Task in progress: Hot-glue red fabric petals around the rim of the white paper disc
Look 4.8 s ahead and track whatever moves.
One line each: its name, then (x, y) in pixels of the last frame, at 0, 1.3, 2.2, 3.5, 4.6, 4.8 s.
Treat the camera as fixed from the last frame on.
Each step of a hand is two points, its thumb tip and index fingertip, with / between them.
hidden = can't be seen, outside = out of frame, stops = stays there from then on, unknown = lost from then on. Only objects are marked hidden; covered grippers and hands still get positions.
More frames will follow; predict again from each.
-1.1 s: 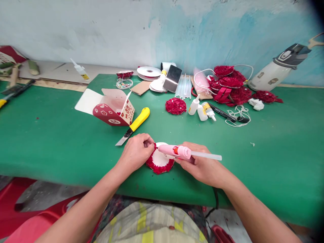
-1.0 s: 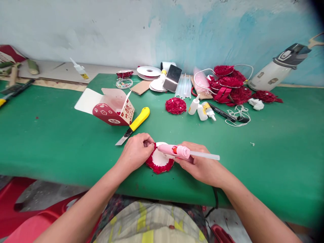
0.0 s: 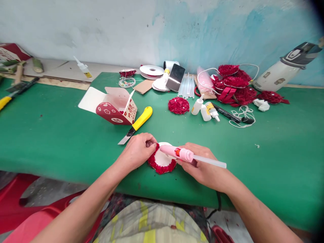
pink hot glue gun: (178, 153) (176, 161) (169, 168) (171, 168) (172, 165) (173, 163)
right hand: (179, 160)/(180, 162) (182, 165)/(179, 165) (179, 165)/(174, 165) (179, 165)/(175, 163) (180, 162)/(177, 162) (181, 162)/(178, 163)

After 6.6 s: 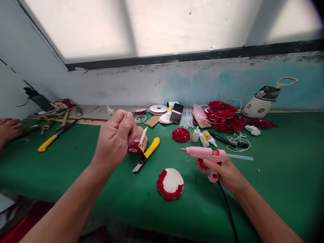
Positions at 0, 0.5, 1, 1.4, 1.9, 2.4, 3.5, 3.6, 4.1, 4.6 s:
pink hot glue gun: (208, 157) (204, 151) (202, 151) (201, 154) (201, 153) (200, 155) stops
left hand: (137, 116)/(133, 131) (160, 143)/(158, 145) (155, 143)/(151, 158) (153, 151)/(151, 153) (142, 153)/(139, 169) (117, 160)/(119, 175) (134, 139)/(138, 142) (135, 136)/(139, 139) (136, 130)/(139, 131) (133, 130)/(137, 129)
right hand: (204, 160)/(199, 162) (198, 155)/(197, 158) (197, 155)/(197, 155) (196, 157)/(198, 160) (196, 157)/(197, 158) (195, 159)/(196, 162) stops

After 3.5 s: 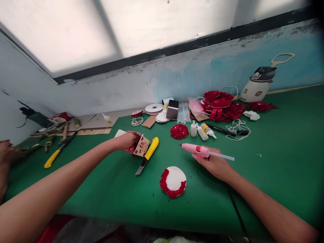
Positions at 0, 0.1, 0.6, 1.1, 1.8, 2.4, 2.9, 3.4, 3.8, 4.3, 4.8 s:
pink hot glue gun: (197, 150) (197, 150) (197, 151) (196, 151) (196, 143) (194, 144) (192, 144) stops
red fabric petal: hidden hidden (134, 135) (136, 135) (147, 144) (167, 150) (170, 154) (169, 153) stops
left hand: (133, 144)/(137, 146) (132, 140)/(138, 143) (133, 134)/(136, 134) (128, 135)/(133, 133) (143, 141)/(147, 139) (168, 148)/(169, 147) (170, 151)/(172, 151) (165, 153)/(170, 149) (170, 151)/(170, 151) stops
right hand: (194, 155)/(196, 157) (194, 156)/(197, 158) (194, 155)/(196, 158) (194, 155)/(196, 157) (191, 147)/(190, 147) (193, 153)/(192, 150) (189, 166)/(189, 164) (170, 154)/(175, 156) (168, 153)/(173, 153) (170, 152)/(173, 152) (173, 154)/(171, 155)

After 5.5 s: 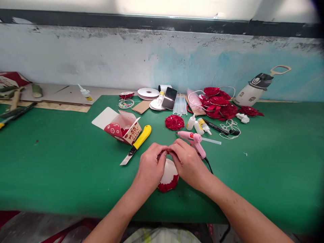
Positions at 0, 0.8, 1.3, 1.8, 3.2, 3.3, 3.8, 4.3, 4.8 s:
pink hot glue gun: (192, 138) (192, 138) (192, 138) (192, 138) (191, 137) (194, 136) (189, 146) stops
red fabric petal: (168, 151) (166, 161) (165, 157) (166, 159) (164, 142) (163, 141) (164, 142) stops
left hand: (166, 152)/(173, 151) (169, 160)/(171, 164) (167, 156)/(168, 159) (169, 158)/(168, 161) (165, 141)/(166, 140) (164, 140)/(166, 139) (166, 141)/(167, 140) stops
right hand: (174, 152)/(168, 156) (171, 160)/(174, 162) (170, 158)/(170, 162) (170, 159)/(171, 163) (190, 141)/(190, 146) (193, 141)/(190, 147) (191, 157)/(187, 158) (191, 158)/(186, 156) (190, 159)/(185, 154)

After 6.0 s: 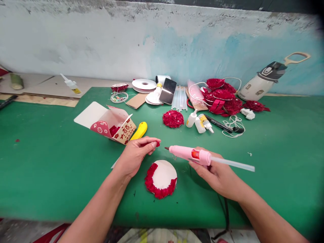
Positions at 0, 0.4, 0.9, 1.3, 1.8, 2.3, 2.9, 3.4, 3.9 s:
pink hot glue gun: (191, 155) (188, 160) (181, 164) (179, 163) (179, 165) (180, 166) (181, 164) stops
red fabric petal: (157, 144) (154, 147) (154, 157) (154, 156) (154, 157) (155, 157) (160, 159) (160, 164) (158, 165)
left hand: (158, 144)/(161, 142) (156, 149)/(157, 146) (156, 157)/(155, 153) (154, 156)/(153, 154) (154, 156)/(154, 157) (154, 156)/(154, 157) (159, 158)/(159, 160) (159, 163)/(159, 166) (156, 164)/(157, 167)
right hand: (192, 164)/(196, 170) (190, 171)/(196, 180) (183, 172)/(185, 182) (181, 170)/(177, 175) (180, 174)/(181, 176) (181, 175)/(180, 174) (182, 171)/(181, 176) (184, 170)/(178, 173) (183, 170)/(185, 179)

